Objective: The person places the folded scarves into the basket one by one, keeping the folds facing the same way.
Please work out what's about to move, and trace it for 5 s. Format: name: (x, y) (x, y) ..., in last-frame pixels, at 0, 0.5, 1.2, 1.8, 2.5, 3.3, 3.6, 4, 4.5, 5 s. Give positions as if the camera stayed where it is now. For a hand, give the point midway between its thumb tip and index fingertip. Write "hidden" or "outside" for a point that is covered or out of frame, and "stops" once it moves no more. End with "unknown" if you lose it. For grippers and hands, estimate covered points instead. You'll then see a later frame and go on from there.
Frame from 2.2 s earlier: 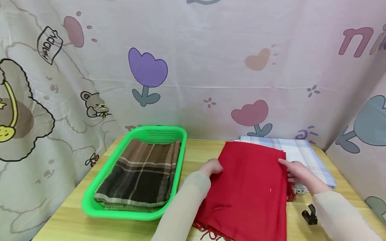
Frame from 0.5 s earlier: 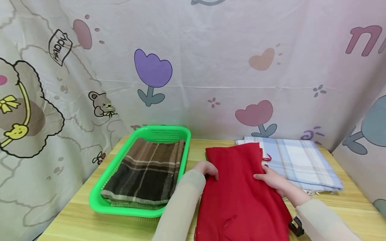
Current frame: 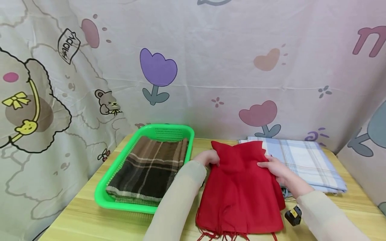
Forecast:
red fringed scarf: (241, 183) (239, 175) (233, 161) (213, 151) (173, 157) (160, 170) (152, 163) (150, 165) (147, 166) (145, 166)
left hand: (216, 166) (214, 153) (208, 137) (186, 125) (148, 131) (135, 145) (127, 144) (125, 164) (120, 167) unknown
right hand: (256, 162) (254, 151) (249, 134) (227, 121) (189, 129) (177, 149) (171, 145) (168, 159) (164, 167) (151, 183)

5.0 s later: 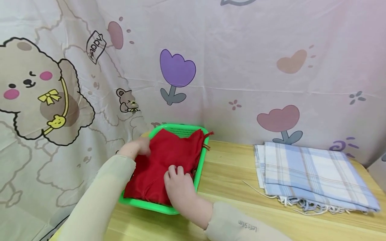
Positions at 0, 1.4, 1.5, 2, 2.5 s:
red fringed scarf: (163, 166) (171, 169) (175, 171) stops
right hand: (167, 183) (182, 171) (186, 168) (214, 157) (245, 155)

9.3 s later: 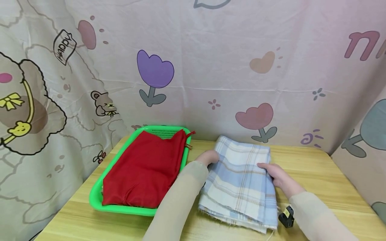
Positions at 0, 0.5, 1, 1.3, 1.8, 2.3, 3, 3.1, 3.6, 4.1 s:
light blue and white plaid scarf: (241, 181) (243, 174) (237, 167) (227, 161) (206, 155) (171, 156) (149, 166) (148, 166) (144, 164) (138, 165)
left hand: (213, 160) (214, 154) (207, 148) (197, 141) (176, 138) (144, 140) (117, 153) (115, 153) (117, 152) (114, 150)
right hand: (257, 168) (260, 162) (255, 151) (245, 145) (225, 137) (192, 138) (170, 154) (170, 160) (159, 161) (157, 161)

